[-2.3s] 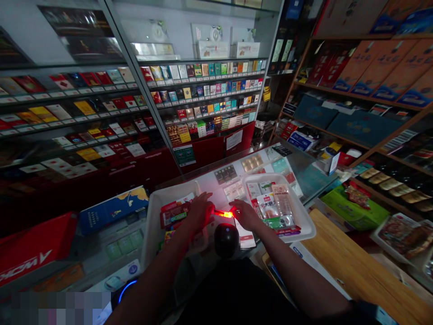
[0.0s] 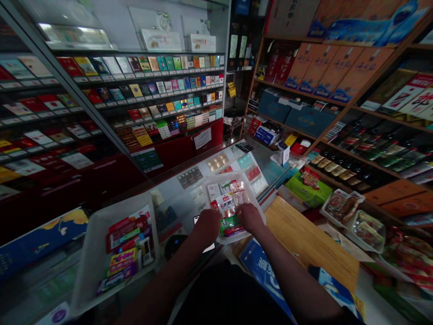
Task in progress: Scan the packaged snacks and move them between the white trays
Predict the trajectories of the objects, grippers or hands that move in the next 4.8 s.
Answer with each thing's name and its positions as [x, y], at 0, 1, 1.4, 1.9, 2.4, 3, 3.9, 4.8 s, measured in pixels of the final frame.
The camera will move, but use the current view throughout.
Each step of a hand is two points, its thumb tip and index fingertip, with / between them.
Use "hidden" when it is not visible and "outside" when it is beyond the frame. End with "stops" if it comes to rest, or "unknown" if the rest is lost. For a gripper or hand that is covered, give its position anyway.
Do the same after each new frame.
green and white snack packet: [230, 222] [235, 211] [226, 204] [204, 219] [188, 226] [187, 218] [179, 213] [176, 214]
left hand: [219, 223]/[221, 223] [224, 217]/[225, 218] [216, 212]/[215, 216] [191, 227]/[189, 211] [177, 227]/[177, 226] [176, 219]/[176, 221] [192, 232]/[196, 229] unknown

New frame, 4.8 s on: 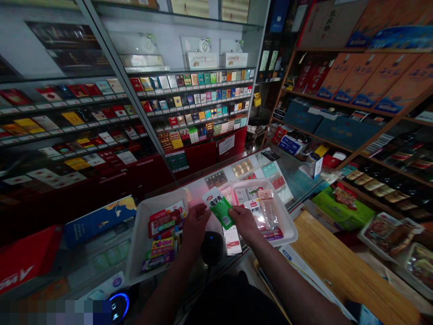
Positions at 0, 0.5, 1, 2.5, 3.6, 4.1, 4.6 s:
green and white snack packet: [220, 209] [221, 203] [220, 206] [222, 221] [203, 221] [169, 238] [156, 255]
right hand: [229, 210]/[228, 218] [226, 209]/[225, 212] [231, 196]/[233, 184] [237, 213]/[235, 217] [220, 215]/[222, 220] [190, 227]/[190, 230] unknown

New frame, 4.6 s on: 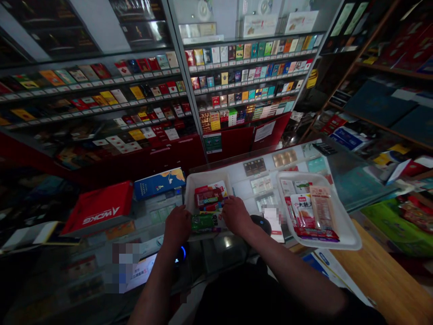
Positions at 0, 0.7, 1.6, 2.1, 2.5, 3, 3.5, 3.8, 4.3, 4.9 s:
long red snack stick: [316, 233] [316, 233] [316, 233] [324, 230] [323, 226] [330, 221] [338, 220] [338, 219] [336, 214] [325, 210]
left hand: [189, 215]/[192, 219] [214, 211]/[212, 209] [311, 225]/[315, 216] [317, 235]/[313, 227] [320, 235]/[313, 230] [322, 227]/[319, 222] [324, 227]/[323, 223] [323, 226]/[321, 220] [315, 215]/[317, 210] [307, 211]/[305, 201]

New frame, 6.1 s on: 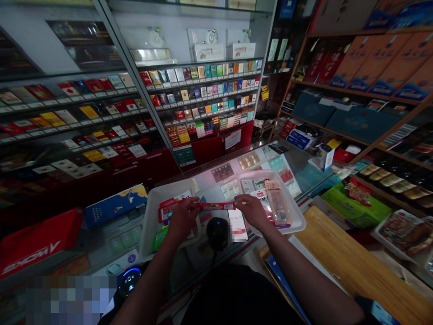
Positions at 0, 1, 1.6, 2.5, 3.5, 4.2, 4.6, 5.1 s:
long red snack stick: [216, 206] [212, 210] [205, 206] [192, 218] [175, 210] stops
clear packet of tan snack: [277, 202] [277, 202] [277, 202] [277, 202] [277, 202] [275, 203] [273, 201] [274, 194]
left hand: [199, 207]/[200, 200] [194, 207]/[196, 211] [184, 203]/[187, 207] [189, 203]/[191, 201] [262, 202]/[262, 197] [277, 207]/[276, 202] [276, 206]/[273, 198] [276, 205]/[275, 209]
right hand: [236, 202]/[235, 207] [228, 209]/[227, 211] [219, 207]/[217, 210] [193, 227]/[192, 216] [273, 201]/[272, 200] [279, 190]/[276, 178] [279, 186]/[275, 181] [284, 171]/[281, 174]

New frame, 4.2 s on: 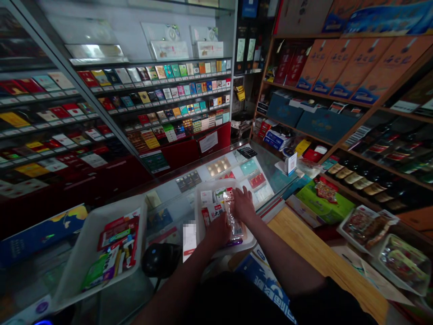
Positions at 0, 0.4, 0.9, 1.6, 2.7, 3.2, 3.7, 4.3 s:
clear packet of tan snack: [233, 217] [232, 214] [232, 207] [221, 201] [170, 215] [152, 224] [147, 227] [151, 225]
left hand: [229, 225]/[230, 219] [229, 224]/[227, 214] [228, 222]/[228, 226] [200, 211]/[204, 206] [157, 217]/[160, 212] [137, 218]/[141, 221] [139, 217]/[142, 218] [145, 221]/[150, 222]
right hand: [233, 205]/[233, 191] [235, 200]/[232, 194] [235, 186]/[234, 188] [243, 189]/[242, 194] [179, 205]/[176, 207] [168, 215]/[168, 217] [167, 215]/[165, 218] [166, 220]/[164, 220]

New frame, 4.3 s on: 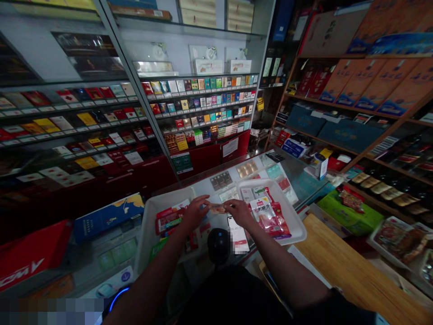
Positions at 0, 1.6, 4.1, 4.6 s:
clear packet of tan snack: [216, 209] [220, 219] [160, 214] [170, 209]
left hand: [209, 206]/[211, 207] [213, 216]/[213, 220] [189, 199]/[191, 195] [223, 203]/[223, 196]

